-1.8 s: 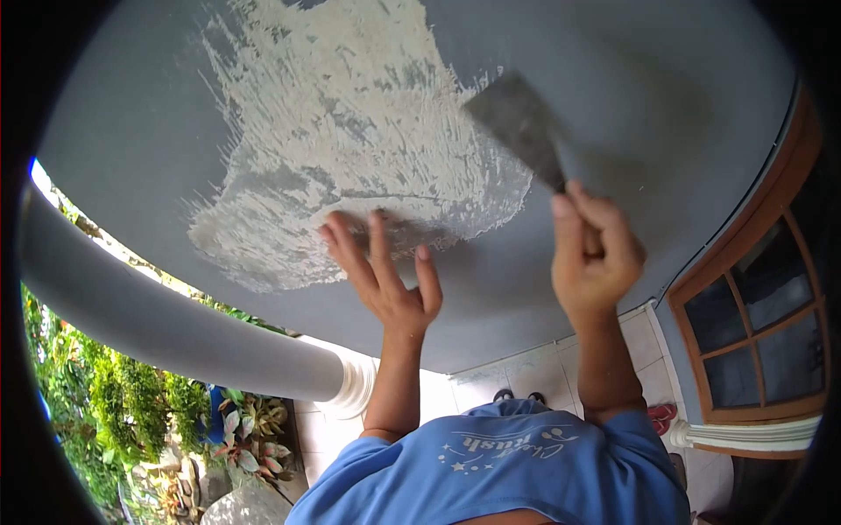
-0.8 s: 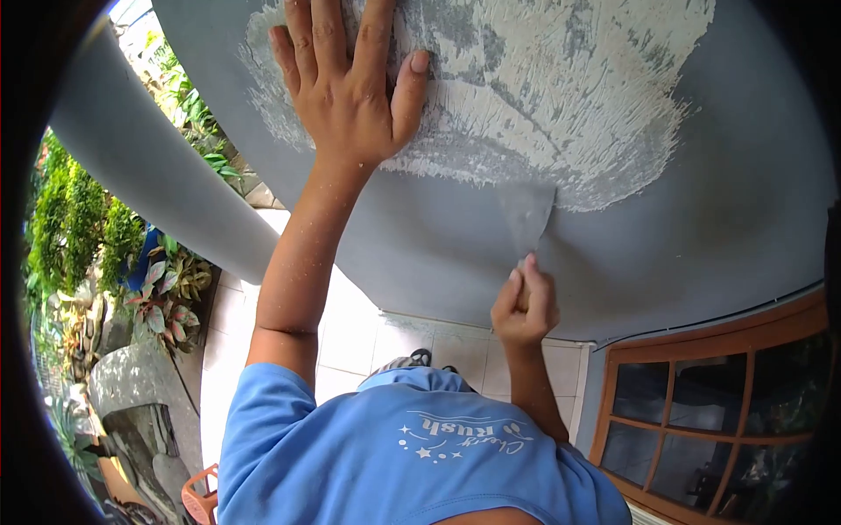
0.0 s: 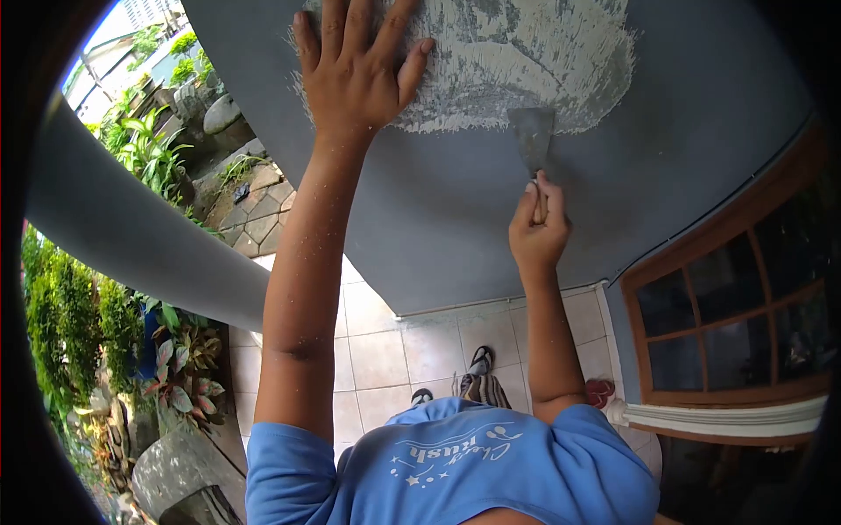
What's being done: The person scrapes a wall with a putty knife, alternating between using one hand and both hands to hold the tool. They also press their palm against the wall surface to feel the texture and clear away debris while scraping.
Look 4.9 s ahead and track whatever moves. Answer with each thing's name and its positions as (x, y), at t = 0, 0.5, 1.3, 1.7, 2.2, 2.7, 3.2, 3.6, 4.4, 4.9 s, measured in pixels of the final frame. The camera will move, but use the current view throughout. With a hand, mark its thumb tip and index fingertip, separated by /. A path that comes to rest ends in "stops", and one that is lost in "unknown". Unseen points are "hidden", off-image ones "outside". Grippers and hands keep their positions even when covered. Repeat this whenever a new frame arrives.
metal putty knife with wooden handle: (534, 147) (522, 166) (518, 156) (493, 166) (480, 111) (481, 138) (516, 173) (501, 176) (470, 137) (480, 164)
left hand: (421, 39)/outside (414, 72)/(407, 13) (418, 68)/(409, 12) (417, 68)/(406, 14) (414, 62)/(409, 13) (414, 63)/(406, 14) (414, 65)/(403, 11) (417, 68)/(408, 14) (406, 65)/(407, 13) (405, 63)/(408, 10)
right hand: (534, 186)/(539, 176) (519, 200)/(525, 200) (512, 187)/(519, 185) (495, 188)/(503, 184) (483, 151)/(492, 146) (482, 177)/(490, 169) (516, 203)/(522, 197) (506, 214)/(513, 200) (479, 180)/(487, 166) (486, 201)/(494, 191)

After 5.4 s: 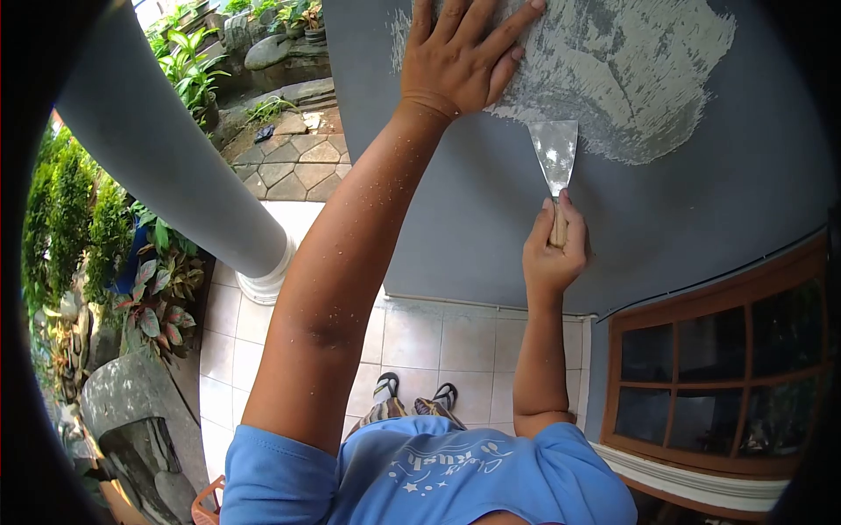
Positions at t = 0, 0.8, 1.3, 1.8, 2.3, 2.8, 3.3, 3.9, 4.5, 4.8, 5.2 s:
metal putty knife with wooden handle: (556, 168) (561, 165) (613, 185) (613, 169) (609, 188) (609, 195) (606, 189) (610, 185) (604, 191) (605, 172) (610, 167)
right hand: (551, 199)/(562, 193) (560, 199)/(570, 191) (604, 214)/(609, 210) (601, 201)/(608, 197) (592, 222)/(580, 205) (606, 224)/(588, 233) (594, 219)/(578, 225) (599, 214)/(584, 221) (600, 218)/(583, 233) (597, 203)/(577, 217) (604, 194)/(583, 209)

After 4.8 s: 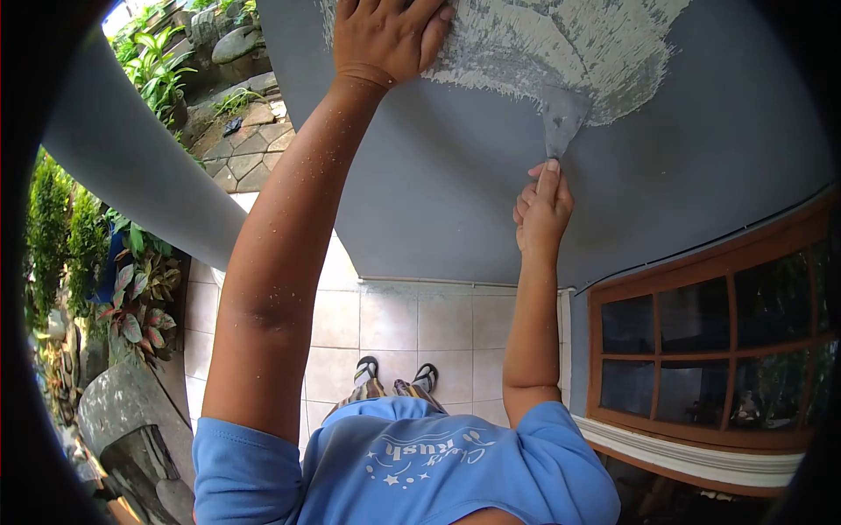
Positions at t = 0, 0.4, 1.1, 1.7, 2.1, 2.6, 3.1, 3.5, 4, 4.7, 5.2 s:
metal putty knife with wooden handle: (560, 133) (565, 127) (557, 151) (567, 116) (569, 131) (564, 149) (556, 133) (562, 152) (523, 152) (531, 146) (520, 152)
left hand: (442, 6)/outside (440, 11)/outside (440, 7)/outside (441, 13)/outside (448, 6)/outside (451, 8)/outside (449, 9)/outside (462, 103)/(440, 52) (532, 187)/(544, 192) (556, 186)/(553, 188) (546, 191)/(544, 196)
right hand: (553, 166)/(532, 181) (558, 155)/(537, 172) (552, 181)/(533, 197) (560, 148)/(537, 163) (559, 167)/(544, 175) (557, 175)/(545, 182) (551, 167)/(539, 178) (561, 192)/(534, 191) (528, 197)/(505, 188) (550, 187)/(529, 176) (539, 194)/(514, 196)

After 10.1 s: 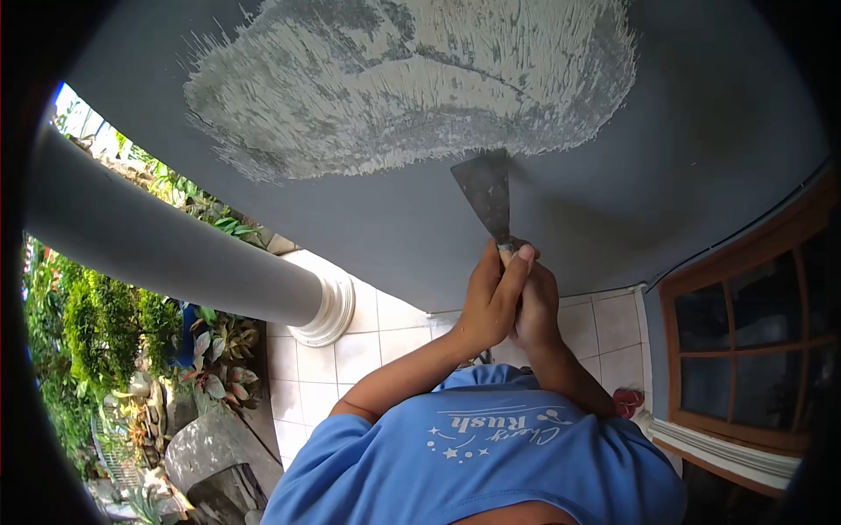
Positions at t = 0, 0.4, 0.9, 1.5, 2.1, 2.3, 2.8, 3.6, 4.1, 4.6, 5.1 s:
metal putty knife with wooden handle: (493, 209) (524, 181) (566, 115) (565, 162) (564, 167) (553, 111) (587, 170) (570, 167) (563, 183) (549, 156) (542, 186)
left hand: (527, 240)/(527, 240) (549, 220)/(557, 228) (589, 165)/(602, 182) (591, 194)/(604, 207) (592, 214)/(604, 223) (584, 175)/(605, 198) (600, 226)/(614, 250) (597, 211)/(592, 240) (586, 229)/(587, 259) (567, 199)/(567, 222) (557, 217)/(554, 246)
right hand: (527, 248)/(499, 250) (543, 234)/(518, 228) (586, 187)/(554, 183) (593, 213)/(564, 206) (594, 232)/(563, 228) (581, 200)/(553, 190) (587, 265)/(559, 263) (590, 243)/(572, 266) (581, 258)/(560, 273) (615, 227)/(594, 252) unknown

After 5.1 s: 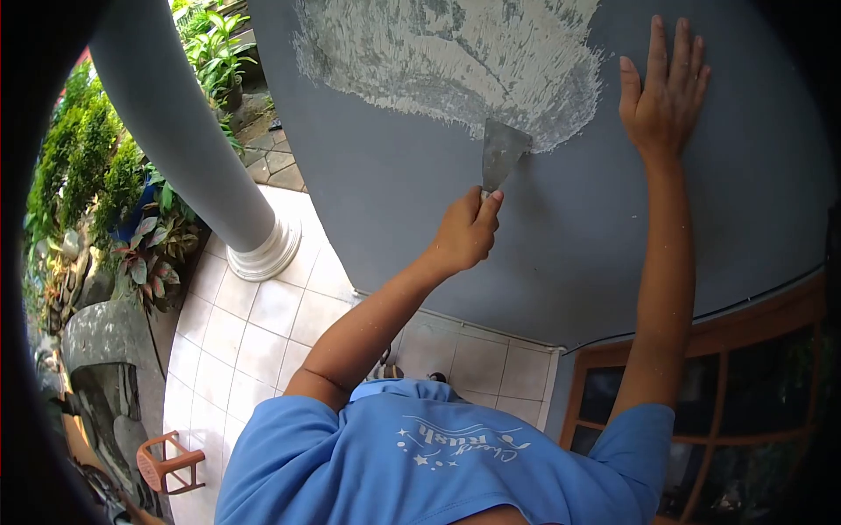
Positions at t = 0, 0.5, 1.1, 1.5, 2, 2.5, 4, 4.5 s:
metal putty knife with wooden handle: (498, 164) (496, 154) (506, 149) (514, 104) (511, 149) (521, 110) (516, 144) (554, 70)
left hand: (500, 190)/(490, 214) (502, 176)/(498, 203) (514, 172)/(509, 200) (521, 133)/(515, 162) (506, 168)/(501, 198) (519, 137)/(512, 171) (520, 171)/(515, 201) (538, 113)/(530, 142)
right hand: (620, 55)/(652, 16) (637, 68)/(660, 27) stops

